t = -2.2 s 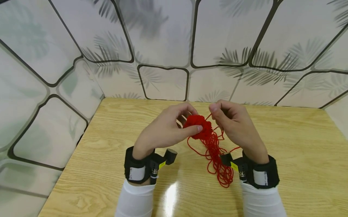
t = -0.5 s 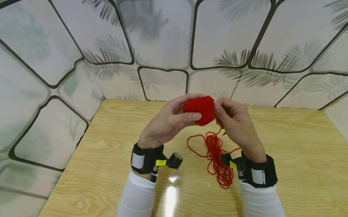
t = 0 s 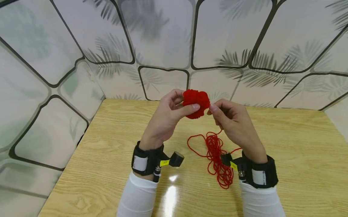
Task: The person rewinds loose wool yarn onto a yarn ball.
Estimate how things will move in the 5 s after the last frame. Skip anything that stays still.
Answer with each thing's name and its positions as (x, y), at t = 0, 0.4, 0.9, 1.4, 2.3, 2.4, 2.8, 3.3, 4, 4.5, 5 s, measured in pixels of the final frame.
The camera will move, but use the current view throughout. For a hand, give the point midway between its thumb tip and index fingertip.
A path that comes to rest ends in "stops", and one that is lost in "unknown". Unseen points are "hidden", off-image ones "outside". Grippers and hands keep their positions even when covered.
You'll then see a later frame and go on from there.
red yarn ball: (196, 103) (189, 97) (193, 105) (199, 113) (199, 108) (197, 106) (193, 98) (194, 98) (197, 110) (199, 135) (193, 108)
left hand: (194, 101) (188, 92) (196, 101) (203, 113) (200, 108) (200, 105) (195, 96) (191, 93) (195, 102) (202, 129) (196, 102)
right hand: (210, 113) (210, 113) (214, 109) (218, 107) (213, 111) (211, 112) (202, 117) (196, 124) (204, 122) (214, 116) (204, 121)

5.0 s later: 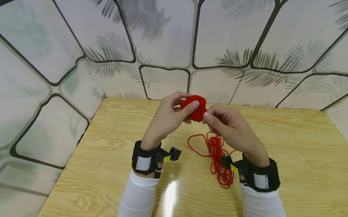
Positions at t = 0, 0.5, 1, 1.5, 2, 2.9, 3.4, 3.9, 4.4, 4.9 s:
red yarn ball: (194, 108) (195, 100) (197, 107) (203, 128) (202, 133) (200, 123) (200, 112) (198, 100) (197, 98) (196, 95)
left hand: (197, 102) (193, 94) (196, 99) (205, 119) (208, 125) (206, 118) (202, 107) (193, 95) (192, 95) (188, 90)
right hand: (205, 121) (199, 128) (205, 125) (208, 120) (209, 118) (218, 108) (210, 112) (200, 119) (203, 119) (208, 118)

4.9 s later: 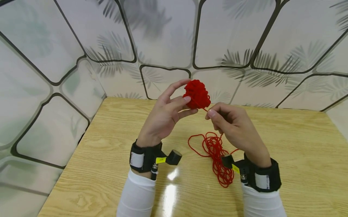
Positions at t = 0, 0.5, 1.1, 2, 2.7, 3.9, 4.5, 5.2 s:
red yarn ball: (197, 95) (205, 111) (203, 125) (203, 123) (201, 115) (195, 106) (196, 101) (195, 114)
left hand: (189, 89) (197, 106) (203, 117) (201, 113) (205, 112) (199, 104) (195, 97) (197, 111)
right hand: (208, 117) (209, 118) (212, 116) (209, 119) (211, 115) (209, 114) (198, 125) (204, 123)

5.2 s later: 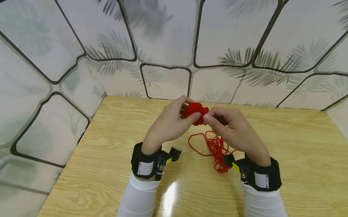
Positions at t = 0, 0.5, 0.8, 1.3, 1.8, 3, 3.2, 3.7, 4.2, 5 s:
red yarn ball: (196, 113) (197, 103) (200, 105) (202, 106) (197, 108) (198, 108) (204, 120) (208, 111) (197, 104) (198, 97)
left hand: (198, 110) (195, 99) (197, 101) (198, 102) (199, 104) (202, 105) (208, 117) (206, 107) (200, 102) (198, 96)
right hand: (205, 122) (209, 121) (211, 119) (208, 119) (211, 122) (210, 120) (215, 116) (213, 111) (214, 112) (203, 122)

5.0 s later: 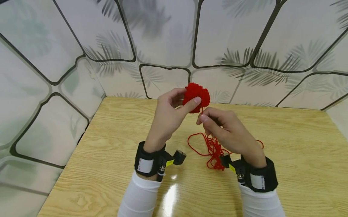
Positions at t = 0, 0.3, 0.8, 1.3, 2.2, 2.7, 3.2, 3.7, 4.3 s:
red yarn ball: (196, 98) (199, 114) (194, 104) (187, 94) (194, 99) (193, 99) (205, 120) (193, 99) (207, 122)
left hand: (197, 96) (200, 110) (195, 102) (187, 89) (191, 96) (193, 99) (202, 115) (193, 98) (204, 116)
right hand: (201, 122) (203, 121) (205, 118) (198, 126) (204, 122) (204, 124) (214, 115) (208, 120) (211, 115)

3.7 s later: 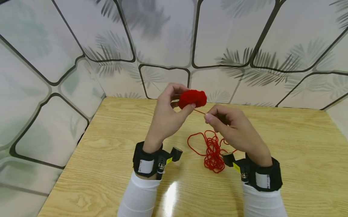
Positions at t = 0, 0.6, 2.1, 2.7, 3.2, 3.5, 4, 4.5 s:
red yarn ball: (192, 99) (207, 122) (202, 110) (200, 113) (196, 97) (197, 100) (204, 106) (198, 99)
loose red yarn: (213, 154) (214, 154) (214, 146) (217, 145) (209, 152) stops
left hand: (192, 98) (203, 116) (203, 105) (203, 113) (195, 95) (195, 93) (200, 101) (199, 96)

